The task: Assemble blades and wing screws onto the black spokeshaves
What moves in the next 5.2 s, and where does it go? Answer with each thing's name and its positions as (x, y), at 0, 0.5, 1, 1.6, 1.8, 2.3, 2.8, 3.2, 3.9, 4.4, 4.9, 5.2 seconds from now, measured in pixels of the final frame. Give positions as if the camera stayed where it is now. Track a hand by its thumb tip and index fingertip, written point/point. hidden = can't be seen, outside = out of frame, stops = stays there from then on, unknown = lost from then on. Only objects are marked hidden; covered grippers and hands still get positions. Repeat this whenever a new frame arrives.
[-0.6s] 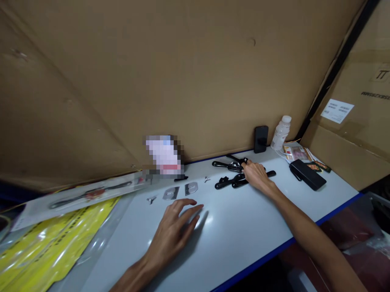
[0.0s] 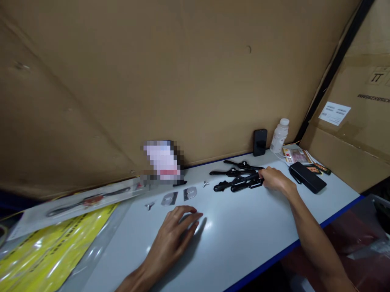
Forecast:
black spokeshave: (254, 182) (220, 220) (215, 229) (215, 230) (215, 229) (208, 229) (214, 226) stops
slotted steel blade: (190, 193) (190, 193) (190, 193) (190, 193) (188, 193) (206, 194) (216, 217) (216, 223) stops
small black clamp cap: (223, 183) (223, 183) (223, 183) (223, 183) (223, 183) (223, 183) (223, 183) (223, 183) (222, 184) (226, 184) (217, 225) (217, 225)
left hand: (195, 222)/(203, 216) (202, 228)/(210, 222) (205, 229)/(213, 225) (206, 229)/(210, 230) (205, 230)/(208, 231) (202, 228)/(208, 227) (200, 230)/(207, 226) stops
right hand: (268, 182)/(262, 181) (235, 205)/(232, 205) (232, 190)/(228, 186) (207, 186)/(203, 182) (192, 198)/(186, 188) (208, 200)/(210, 198) (217, 214)/(222, 218) (216, 216)/(220, 222) (221, 192)/(222, 196) (225, 183)/(224, 184) (216, 216)/(218, 217) (217, 185)/(215, 186)

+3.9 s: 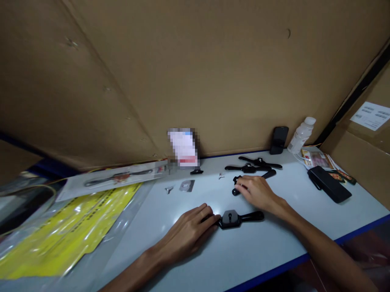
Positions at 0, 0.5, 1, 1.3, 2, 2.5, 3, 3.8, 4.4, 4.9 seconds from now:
small black clamp cap: (237, 179) (240, 179) (231, 219) (231, 219) (231, 219) (230, 220) (230, 222) hidden hidden hidden
silver wing screw: (221, 176) (221, 176) (221, 176) (221, 176) (230, 178) (232, 205) (231, 215) hidden hidden hidden
right hand: (236, 186)/(236, 191) (240, 179)/(238, 179) (230, 210)/(233, 212) (232, 179)/(229, 180) (232, 181)/(234, 183) (234, 209)/(234, 202) (239, 213)/(233, 221) (237, 213)/(230, 219) stops

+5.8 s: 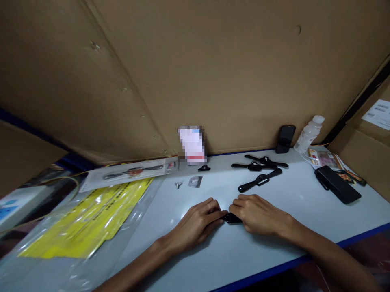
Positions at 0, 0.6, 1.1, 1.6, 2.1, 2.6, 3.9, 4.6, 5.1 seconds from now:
left hand: (222, 218)/(230, 216) (222, 218)/(230, 215) (222, 218)/(230, 215) (222, 218)/(230, 215) (222, 218)/(234, 208) (221, 219)/(228, 217) (222, 220)/(229, 218) (223, 219)/(229, 218) (222, 218)/(230, 206)

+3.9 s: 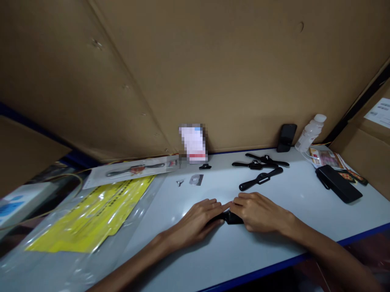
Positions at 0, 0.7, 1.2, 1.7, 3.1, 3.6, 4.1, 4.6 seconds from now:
black spokeshave: (235, 217) (234, 216) (232, 213) (231, 213) (232, 210) stops
silver wing screw: (229, 214) (228, 214) (226, 213) (227, 212) hidden hidden (235, 205) (232, 204)
left hand: (222, 218)/(229, 216) (224, 217)/(229, 216) (223, 216)/(231, 204) (223, 216)/(231, 205) (222, 215)/(227, 210) stops
right hand: (241, 212)/(231, 212) (241, 213)/(230, 213) (239, 208)/(231, 210) (239, 211)/(230, 210) (241, 202)/(235, 205) (236, 200)/(236, 204) (241, 199)/(235, 200) (236, 202)/(236, 205)

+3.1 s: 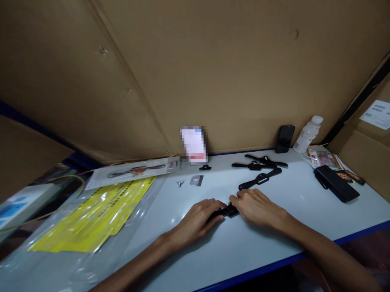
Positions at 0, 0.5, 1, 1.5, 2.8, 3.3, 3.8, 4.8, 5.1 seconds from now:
left hand: (222, 215)/(226, 210) (222, 215)/(227, 212) (222, 215)/(227, 211) (222, 214)/(227, 211) (222, 215)/(227, 212) (222, 215)/(227, 212) (222, 215)/(227, 211) (221, 215)/(232, 203) (221, 215)/(231, 204)
right hand: (240, 202)/(234, 205) (236, 200)/(236, 204) (240, 199)/(234, 200) (235, 202)/(235, 205) (232, 208)/(238, 214) (233, 207)/(237, 213) (235, 205)/(239, 211) (251, 205)/(241, 205) (251, 204)/(245, 207)

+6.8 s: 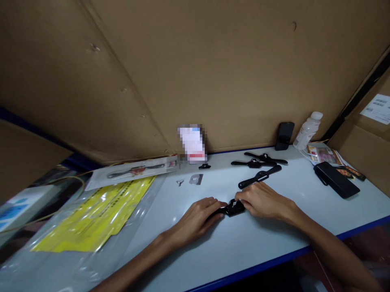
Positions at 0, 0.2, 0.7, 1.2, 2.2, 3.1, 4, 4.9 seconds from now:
black spokeshave: (235, 208) (235, 208) (234, 208) (235, 207) (235, 207) (230, 201) stops
small black clamp cap: (236, 208) (236, 208) (236, 208) (236, 208) (235, 208) (230, 202) stops
silver wing screw: (235, 204) (235, 204) (234, 203) (234, 203) (234, 202) (229, 197) stops
left hand: (221, 213)/(227, 208) (221, 213)/(228, 209) (221, 213)/(228, 209) (221, 213)/(227, 208) (221, 213)/(228, 204) (216, 206)/(221, 206) stops
right hand: (246, 200)/(240, 206) (245, 201)/(243, 208) (243, 205)/(241, 212) (244, 197)/(242, 203) (249, 201)/(247, 207) (243, 202)/(240, 199) (237, 205)/(243, 204) (235, 206)/(242, 202)

